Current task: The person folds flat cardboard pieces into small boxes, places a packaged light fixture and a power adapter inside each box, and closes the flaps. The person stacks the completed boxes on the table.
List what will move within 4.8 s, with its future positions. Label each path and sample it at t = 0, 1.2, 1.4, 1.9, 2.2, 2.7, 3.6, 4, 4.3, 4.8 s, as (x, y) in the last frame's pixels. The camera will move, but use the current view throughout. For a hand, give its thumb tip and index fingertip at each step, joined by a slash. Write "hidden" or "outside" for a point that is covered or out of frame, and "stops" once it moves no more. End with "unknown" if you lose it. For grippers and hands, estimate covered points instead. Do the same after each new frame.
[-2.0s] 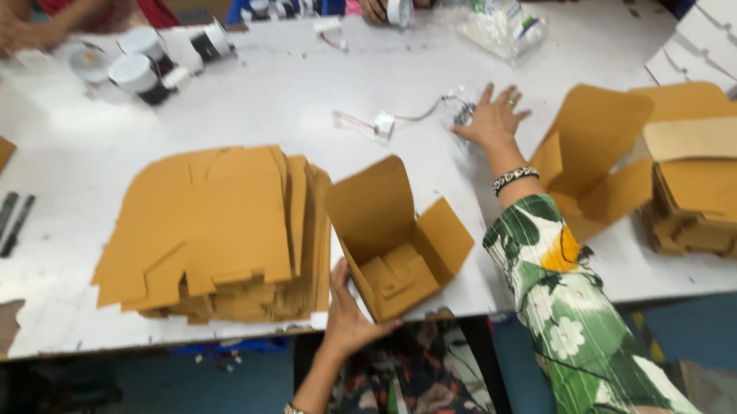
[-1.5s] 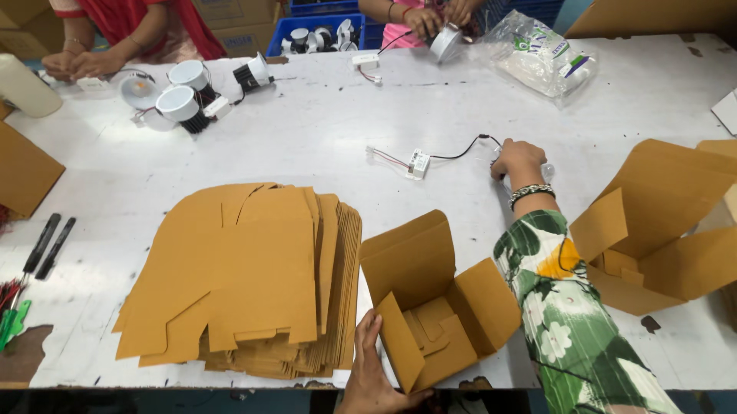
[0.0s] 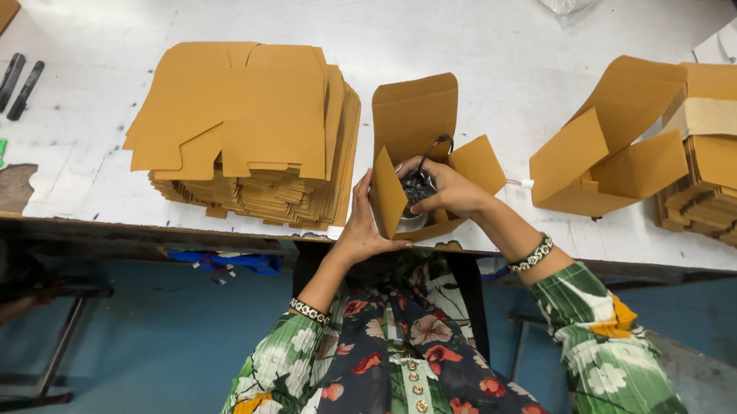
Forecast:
white power adapter: hidden hidden hidden hidden (505, 135) (447, 191) stops
right hand: (414, 214)/(399, 176) (514, 164)/(516, 148) (465, 172)/(463, 152) (459, 185)/(464, 164) (482, 146)/(511, 116) (460, 202)/(441, 170) (456, 181)/(452, 153) (428, 161)/(429, 139) (406, 177)/(398, 171) (409, 169)/(409, 151)

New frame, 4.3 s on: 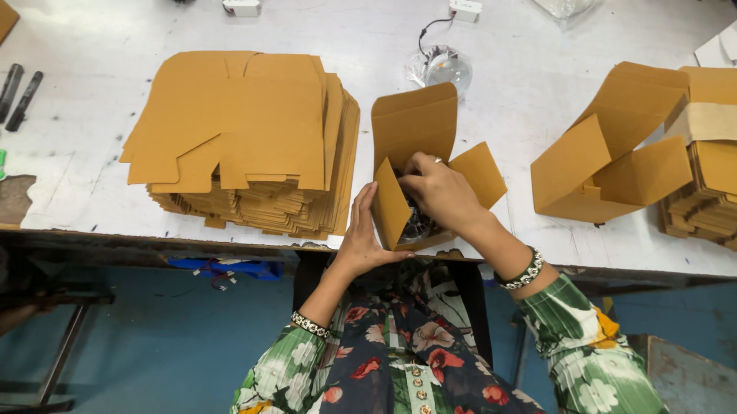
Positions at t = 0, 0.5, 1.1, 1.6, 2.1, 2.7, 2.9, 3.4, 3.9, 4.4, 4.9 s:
brown cardboard box: (424, 198) (423, 198) (423, 200) (418, 202) (420, 197) (418, 194) (418, 189) (414, 186) (418, 194) stops
left hand: (412, 257)/(371, 183) (412, 257)/(371, 183) (412, 261)/(372, 185) (424, 251)/(408, 190) (418, 244)/(407, 190) (404, 236)/(405, 182) (405, 188)/(404, 175) (414, 183)/(391, 150) (411, 180)/(394, 155) (417, 178)/(398, 151) (420, 179)/(404, 156)
right hand: (407, 187)/(399, 180) (409, 178)/(410, 160) (410, 183)/(399, 179) (417, 189)/(410, 175) (476, 175)/(462, 163) (423, 190)/(445, 149) (421, 188)/(447, 149) (421, 188)/(451, 148) (426, 190)/(452, 155) (432, 187)/(460, 152) (437, 187)/(460, 155)

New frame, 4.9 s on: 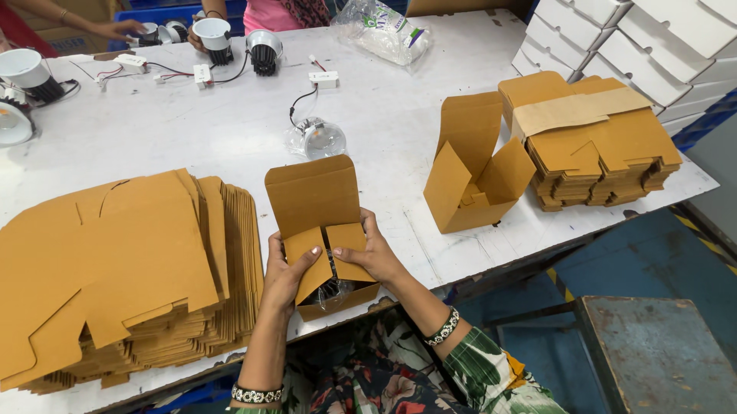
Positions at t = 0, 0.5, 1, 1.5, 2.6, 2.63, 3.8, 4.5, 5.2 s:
brown cardboard box: (327, 259) (325, 260) (319, 268) (323, 260) (336, 255) (336, 254) (306, 256) stops
bagged light fixture: (332, 290) (332, 290) (332, 290) (332, 290) (332, 290) (332, 290) (314, 265) (337, 245) (327, 258)
white power adapter: (341, 265) (341, 265) (341, 265) (341, 265) hidden hidden (343, 259) (359, 286) (372, 309)
left hand: (317, 247)/(296, 229) (314, 249)/(294, 232) (297, 270)/(245, 242) (244, 293)/(244, 271) (263, 303)/(273, 287) (264, 303)/(273, 287) (333, 279)/(298, 232) (332, 269)/(314, 226) (324, 281)/(324, 225)
right hand: (335, 248)/(348, 209) (333, 251)/(347, 212) (327, 270)/(355, 210) (384, 246)/(385, 221) (287, 262)/(307, 246) (288, 261)/(307, 246) (317, 219)/(316, 208) (368, 285)/(365, 266) (357, 276)/(354, 270)

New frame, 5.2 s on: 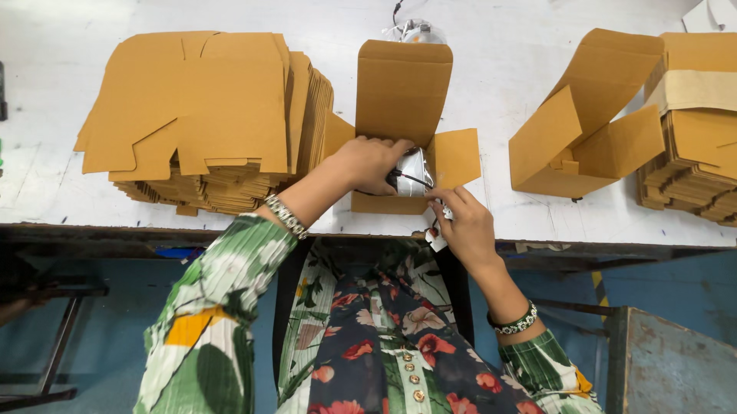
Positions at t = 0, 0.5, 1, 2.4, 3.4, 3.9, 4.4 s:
bagged light fixture: (409, 173) (408, 171) (374, 176) stops
white power adapter: (436, 238) (438, 234) (484, 242) (370, 151) (358, 151) (363, 142) (366, 142)
left hand: (393, 197)/(412, 141) (389, 195)/(407, 147) (387, 169)/(397, 111) (369, 155)/(370, 123) (378, 207)/(369, 195) (353, 155)/(361, 120) (367, 146)/(358, 130)
right hand: (431, 202)/(430, 195) (434, 199)/(433, 195) (508, 161)/(494, 163) (378, 160)/(374, 145) (404, 160)/(397, 147) (425, 149)/(419, 119) (422, 173)/(414, 157)

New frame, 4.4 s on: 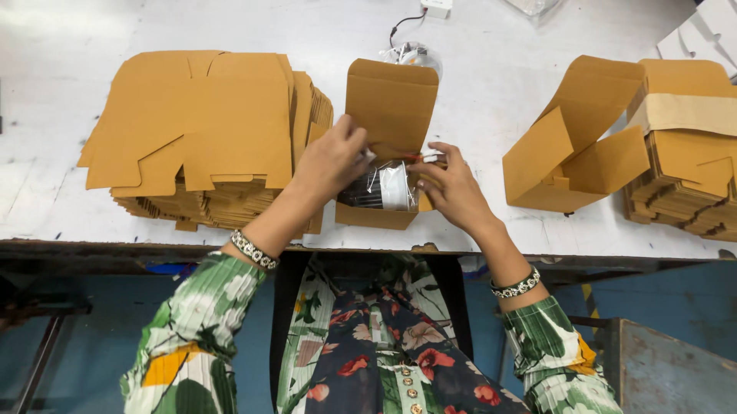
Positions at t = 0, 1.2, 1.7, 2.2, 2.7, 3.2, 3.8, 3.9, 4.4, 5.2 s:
brown cardboard box: (383, 175) (383, 175) (383, 175) (383, 175) (383, 174) (383, 173) (386, 173) (389, 173) (422, 163) (426, 175)
white power adapter: (366, 155) (384, 153) (368, 157) (366, 162) (366, 162) (366, 162) hidden hidden hidden hidden
left hand: (367, 159)/(358, 144) (364, 145)/(366, 137) (338, 175)/(341, 172) (352, 193)/(366, 175) (363, 209)/(366, 209) (352, 196)/(358, 177) (374, 187)/(382, 168) (378, 187)/(386, 171) (396, 155)/(374, 124) (383, 167)/(387, 157)
right hand: (421, 185)/(413, 169) (420, 170)/(413, 160) (419, 175)/(416, 168) (375, 199)/(376, 193) (449, 171)/(440, 155) (390, 177)/(410, 137) (401, 165)/(412, 138) (409, 163)/(415, 138) (439, 159)/(446, 129) (450, 167)/(442, 158)

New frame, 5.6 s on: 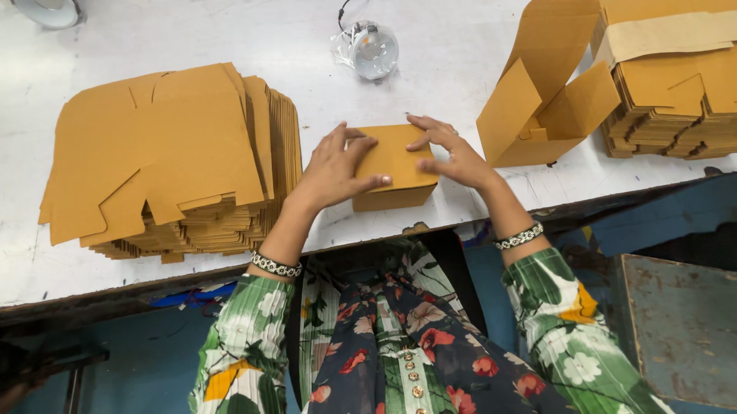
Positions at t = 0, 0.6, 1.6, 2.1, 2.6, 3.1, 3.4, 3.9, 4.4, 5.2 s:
left hand: (386, 182)/(368, 142) (389, 204)/(384, 139) (360, 196)/(376, 180) (381, 206)/(383, 186) (383, 203)/(385, 185) (382, 213)/(380, 196) (386, 207)/(385, 201) (385, 200)/(384, 189) (385, 197)/(383, 192) (387, 204)/(386, 187)
right hand: (415, 170)/(409, 148) (417, 200)/(409, 132) (418, 187)/(412, 171) (412, 197)/(411, 174) (430, 188)/(424, 179) (420, 204)/(417, 186) (418, 202)/(420, 192) (387, 133)/(381, 108) (387, 115)/(396, 78) (455, 189)/(453, 172)

